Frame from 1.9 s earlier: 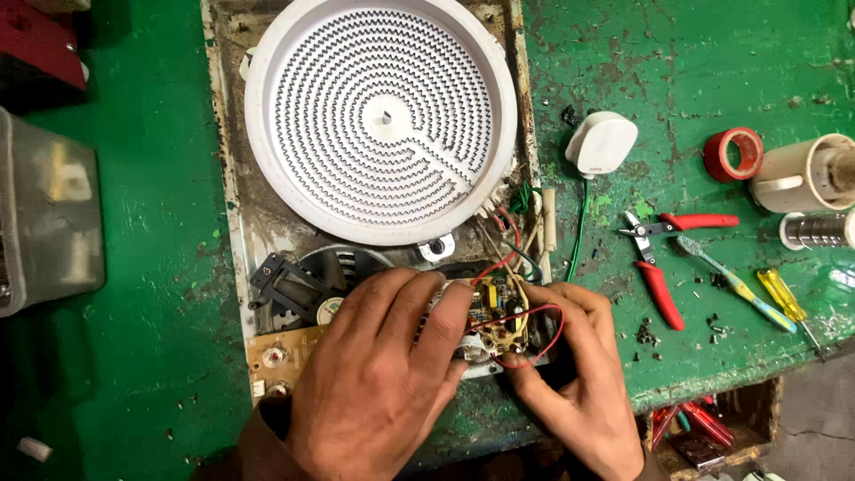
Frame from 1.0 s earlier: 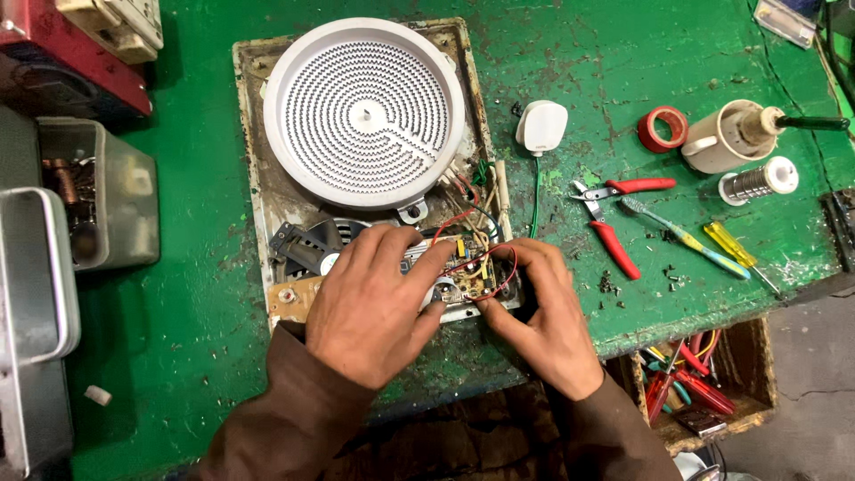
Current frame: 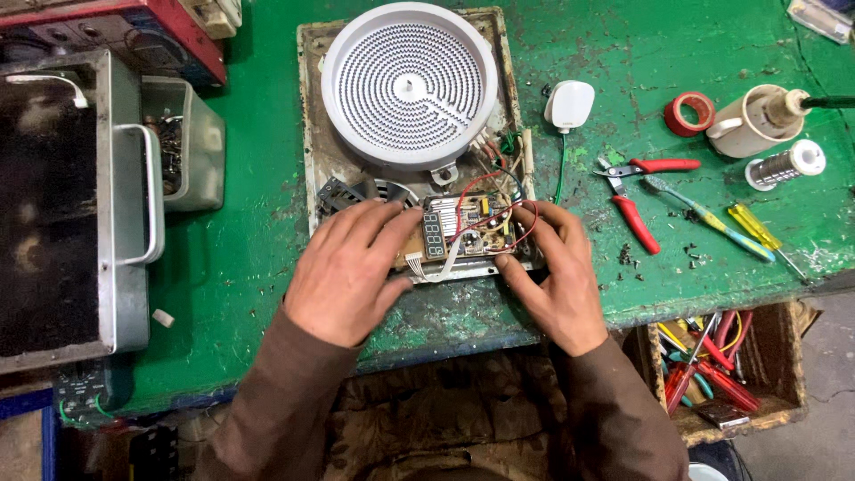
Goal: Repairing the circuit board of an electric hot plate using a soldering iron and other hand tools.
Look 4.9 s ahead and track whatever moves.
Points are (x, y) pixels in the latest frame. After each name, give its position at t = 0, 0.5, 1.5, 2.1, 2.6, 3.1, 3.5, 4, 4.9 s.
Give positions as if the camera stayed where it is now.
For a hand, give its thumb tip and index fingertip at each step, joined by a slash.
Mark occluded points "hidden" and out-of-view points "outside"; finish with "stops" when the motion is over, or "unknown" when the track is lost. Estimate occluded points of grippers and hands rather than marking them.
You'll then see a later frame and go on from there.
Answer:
green and brown display circuit board: (422, 240) (449, 285) (463, 360) stops
main circuit board with heatsink and wires: (476, 226) (473, 230) (465, 230) (449, 236) (438, 231) (435, 231) (437, 227) (439, 225) (463, 225)
left hand: (408, 287)/(415, 211) (424, 314)/(440, 248) (416, 279)/(413, 231) (443, 268)/(430, 204) (445, 259)/(426, 209) (443, 257)/(422, 214) (433, 246)/(402, 177) (386, 241)/(383, 216) (434, 214)/(426, 210)
right hand: (501, 258)/(513, 210) (504, 259)/(517, 213) (508, 262)/(519, 210) (461, 274)/(450, 269) (439, 254)/(453, 254) (435, 256)/(444, 247) (434, 242)/(429, 208) (435, 266)/(441, 199) (452, 261)/(447, 195)

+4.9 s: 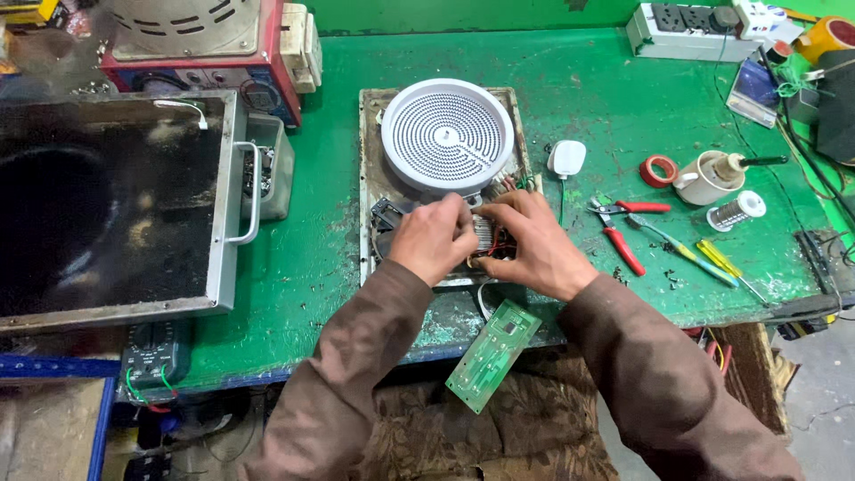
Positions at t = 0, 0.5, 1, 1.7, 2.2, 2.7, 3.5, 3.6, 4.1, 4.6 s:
main circuit board with heatsink and wires: (492, 238) (489, 240) (479, 248) (473, 235) (489, 239) stops
left hand: (469, 228)/(461, 225) (335, 341)/(350, 319) (311, 412)/(286, 377) (463, 267)/(462, 215) (469, 272)/(467, 217) stops
right hand: (481, 267)/(480, 213) (476, 269)/(475, 213) (473, 261)/(471, 228) (468, 260)/(484, 246) (558, 233)/(553, 223) (542, 256)/(530, 244) (520, 218)/(523, 211) (518, 215)/(522, 209) (524, 241)/(524, 229) (527, 244)/(524, 221)

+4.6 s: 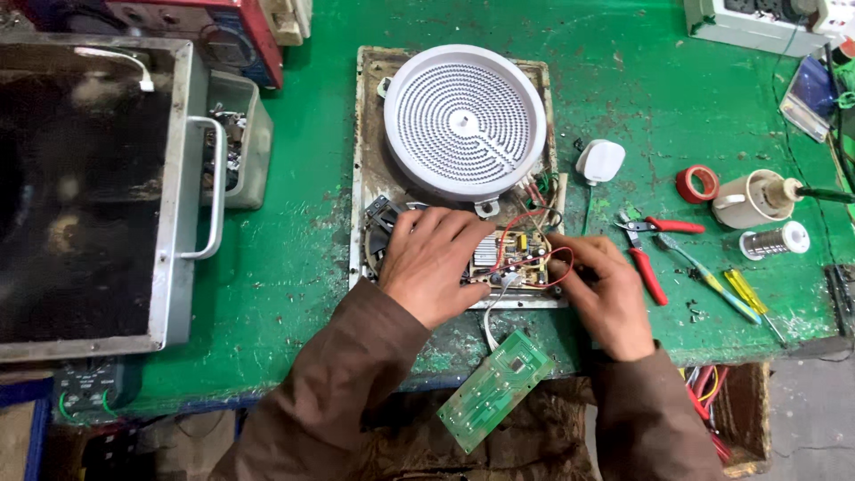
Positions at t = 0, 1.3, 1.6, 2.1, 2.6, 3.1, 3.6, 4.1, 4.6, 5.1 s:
teal-handled needle-nose pliers: hidden hidden hidden hidden hidden hidden (723, 439) (680, 276) (543, 260) (517, 262)
right hand: (553, 264)/(553, 236) (707, 429)/(701, 402) (665, 419)/(688, 401) (685, 412)/(684, 406) (645, 406)/(669, 389) (654, 401)/(678, 402) (727, 465)/(722, 440) (715, 312)/(734, 291) (584, 236)/(600, 262) (556, 252)/(579, 241)

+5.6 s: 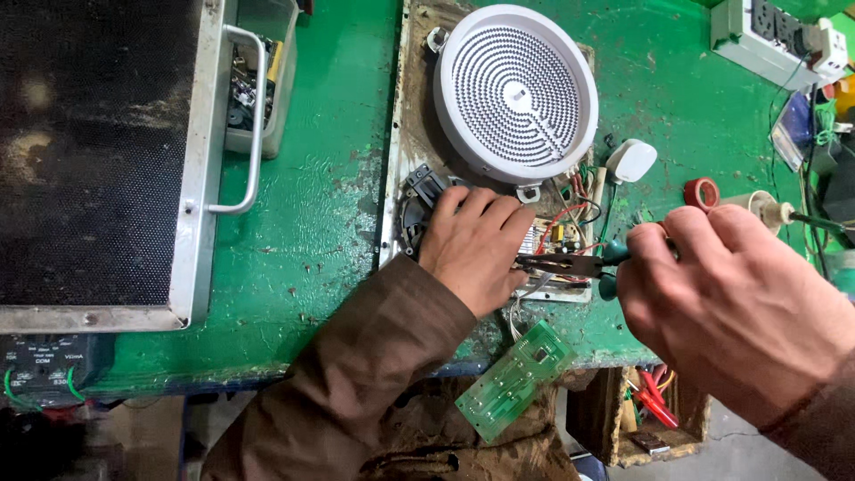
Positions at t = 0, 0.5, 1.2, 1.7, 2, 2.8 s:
teal-handled needle-nose pliers: (588, 266) (594, 275) (660, 301) (701, 299) (688, 298) (702, 457)
left hand: (524, 279)/(527, 215) (523, 279)/(527, 217) (523, 279)/(531, 213) (529, 279)/(537, 215) (528, 278)/(540, 214) (539, 272)/(549, 206)
right hand: (635, 275)/(666, 281) (629, 315)/(650, 288) (687, 348)/(717, 328) (759, 334)/(753, 327) (740, 315)/(742, 323) outside/(699, 477)

